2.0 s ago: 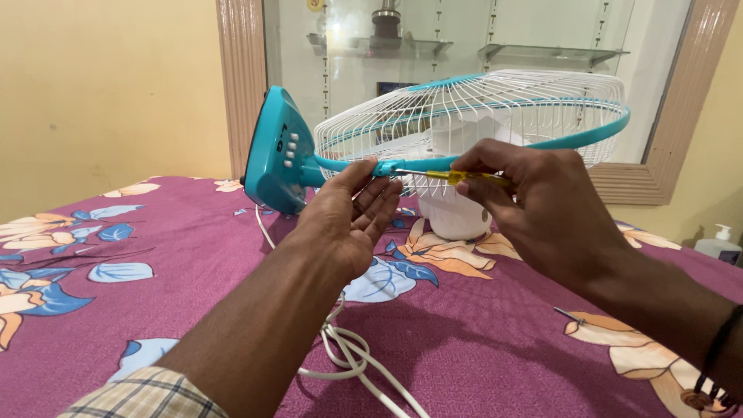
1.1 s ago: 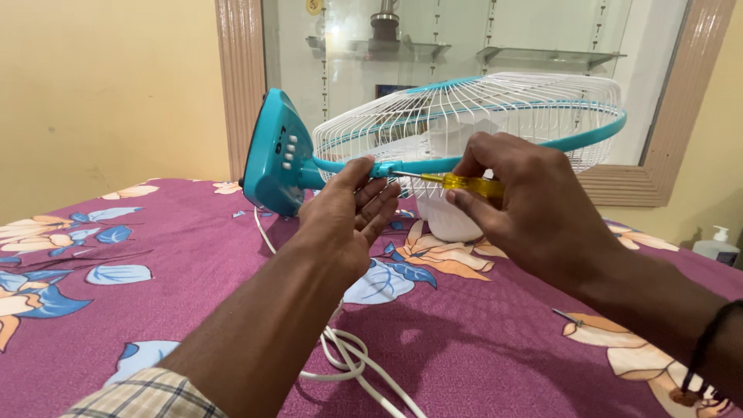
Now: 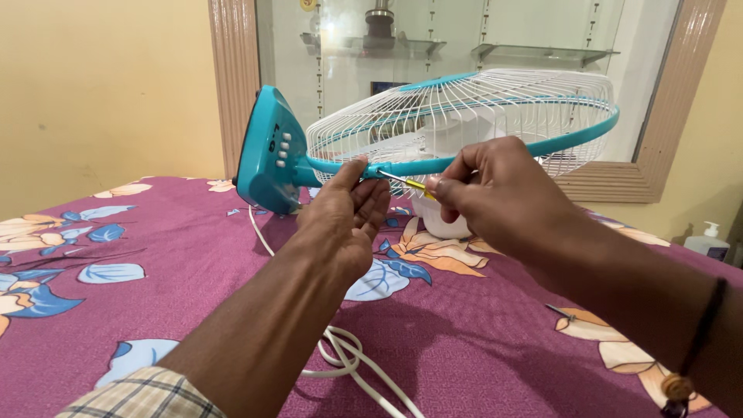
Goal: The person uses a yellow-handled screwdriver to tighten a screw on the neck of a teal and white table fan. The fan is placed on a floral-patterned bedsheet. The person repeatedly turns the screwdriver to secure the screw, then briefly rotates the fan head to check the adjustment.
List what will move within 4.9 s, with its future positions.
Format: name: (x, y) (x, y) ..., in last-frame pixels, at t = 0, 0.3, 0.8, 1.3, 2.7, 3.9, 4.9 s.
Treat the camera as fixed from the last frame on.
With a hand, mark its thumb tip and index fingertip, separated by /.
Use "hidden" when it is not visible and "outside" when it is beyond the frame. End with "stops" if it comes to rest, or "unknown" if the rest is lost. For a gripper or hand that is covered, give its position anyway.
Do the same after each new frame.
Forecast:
yellow-handled screwdriver: (430, 189) (432, 200) (441, 187) (444, 183) (445, 178) (432, 189) (454, 176)
right hand: (424, 183)/(439, 206) (435, 184)/(437, 213) (445, 188)/(456, 188) (442, 192)/(443, 176) (442, 187)/(445, 175) (439, 171)/(445, 203) (455, 187)/(460, 171)

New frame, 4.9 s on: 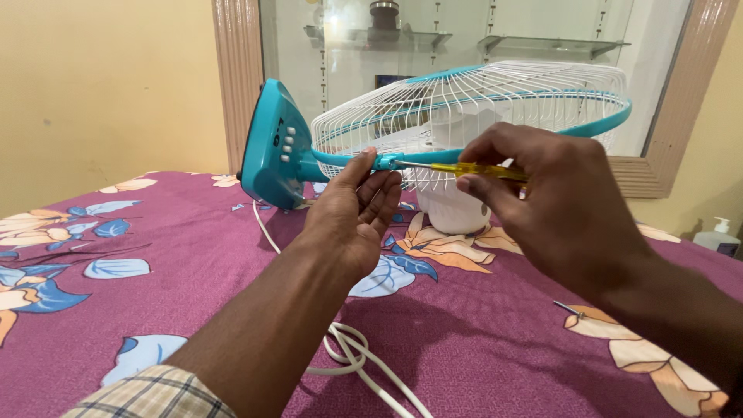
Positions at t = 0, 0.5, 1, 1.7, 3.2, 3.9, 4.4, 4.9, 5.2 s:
yellow-handled screwdriver: (462, 170) (456, 172) (446, 172) (440, 178) (452, 166) (454, 168) (455, 171) (454, 163) (453, 162)
right hand: (462, 181)/(468, 165) (454, 182)/(457, 169) (454, 174)/(452, 174) (447, 175)/(451, 183) (454, 177)/(457, 168) (456, 180)/(456, 170) (456, 182)/(457, 170) (458, 175)/(454, 164) (456, 174)/(458, 161)

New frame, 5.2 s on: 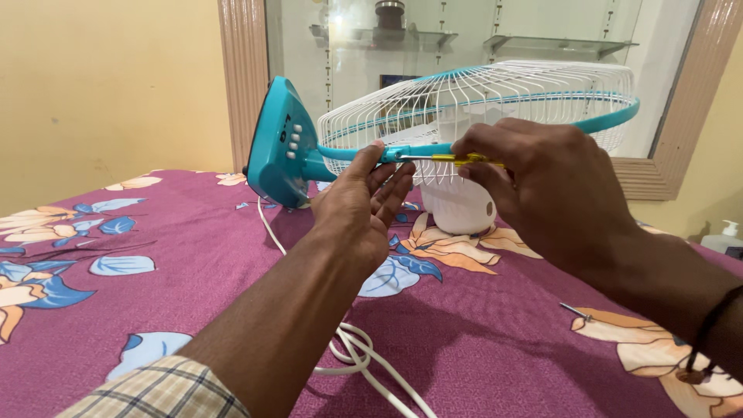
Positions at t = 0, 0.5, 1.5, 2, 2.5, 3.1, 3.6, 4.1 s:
yellow-handled screwdriver: (459, 159) (446, 160) (437, 184) (466, 181) (457, 170) stops
right hand: (462, 171)/(464, 158) (450, 162)/(455, 167) (440, 169)/(439, 191) (474, 167)/(475, 193) (453, 176)/(460, 165) (454, 172)/(456, 165) (453, 164)/(452, 178) (429, 175)/(453, 170)

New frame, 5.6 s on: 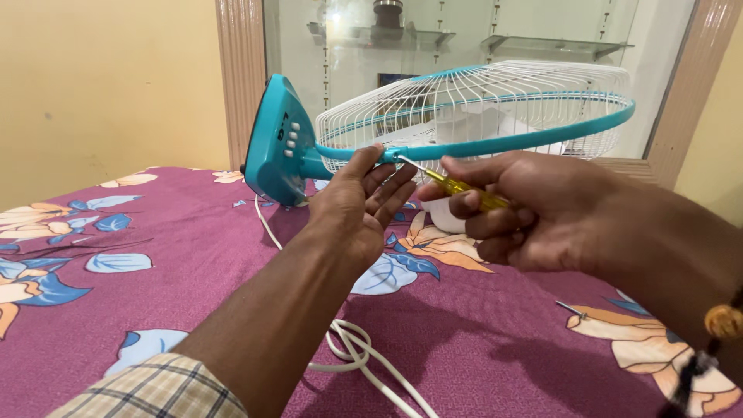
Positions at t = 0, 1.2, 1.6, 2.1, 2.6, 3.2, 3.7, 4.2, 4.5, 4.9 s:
yellow-handled screwdriver: (453, 186) (438, 165) (435, 167) (438, 173) (418, 174) (437, 189) (445, 181) (444, 175) stops
left hand: (375, 148)/(383, 156) (369, 149)/(377, 154) (368, 143)/(371, 155) (369, 148)/(370, 157) (362, 152)/(363, 161) (368, 149)/(371, 157) (363, 152)/(363, 159) (361, 154)/(366, 162) (364, 151)/(371, 159) (370, 155)/(374, 161)
right hand: (455, 160)/(430, 199) (441, 166)/(442, 168) (435, 168)/(456, 180) (420, 186)/(450, 174) (403, 173)/(424, 187) (434, 175)/(439, 195) (435, 185)/(447, 182) (448, 181)/(446, 178) (446, 179)/(444, 177) (446, 172)/(444, 171)

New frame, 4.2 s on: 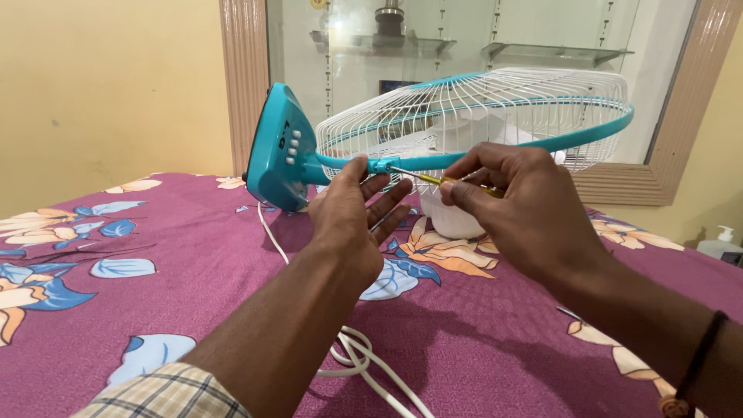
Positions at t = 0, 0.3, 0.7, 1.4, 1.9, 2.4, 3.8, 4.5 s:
yellow-handled screwdriver: (445, 182) (442, 180) (439, 180) (438, 181) (438, 183) (456, 173) (450, 168) (430, 168)
left hand: (362, 161)/(368, 170) (366, 159)/(373, 166) (372, 162)/(376, 168) (374, 163)/(379, 171) (370, 156)/(374, 161) (366, 156)/(372, 161) (371, 155)/(378, 163) (370, 149)/(382, 154)
right hand: (449, 189)/(447, 185) (447, 187)/(444, 185) (447, 180)/(444, 179) (437, 163)/(444, 191) (435, 164)/(443, 196) (453, 183)/(458, 173) (451, 177)/(446, 168) (430, 161)/(438, 177)

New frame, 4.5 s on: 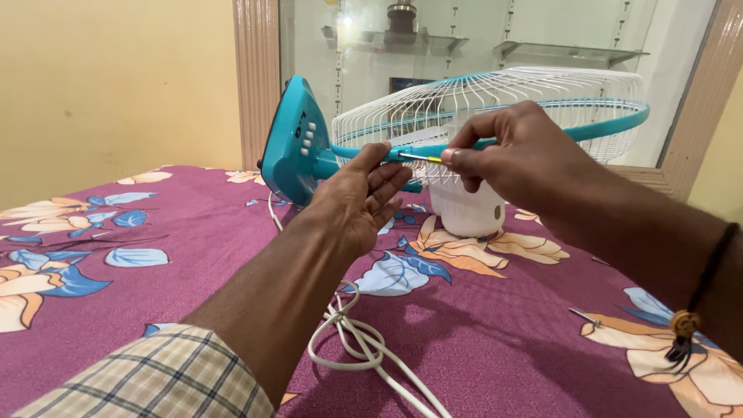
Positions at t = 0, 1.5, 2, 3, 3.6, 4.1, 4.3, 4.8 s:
yellow-handled screwdriver: (442, 160) (618, 270) (596, 294) stops
teal and white table fan: (454, 136) (449, 147) (448, 159) (451, 155) (441, 156) (439, 162) stops
left hand: (379, 145)/(391, 150) (346, 145)/(356, 193) (351, 159)/(334, 199) (387, 151)/(363, 188) (243, 178)/(188, 175) (275, 190)/(254, 180) (273, 189)/(250, 185) (281, 191)/(252, 199)
right hand: (439, 156)/(447, 173) (608, 294)/(610, 291) (600, 269)/(588, 260) (566, 124)/(563, 173) (584, 120)/(571, 159) (606, 131)/(566, 165) (597, 140)/(582, 183) (601, 136)/(574, 165)

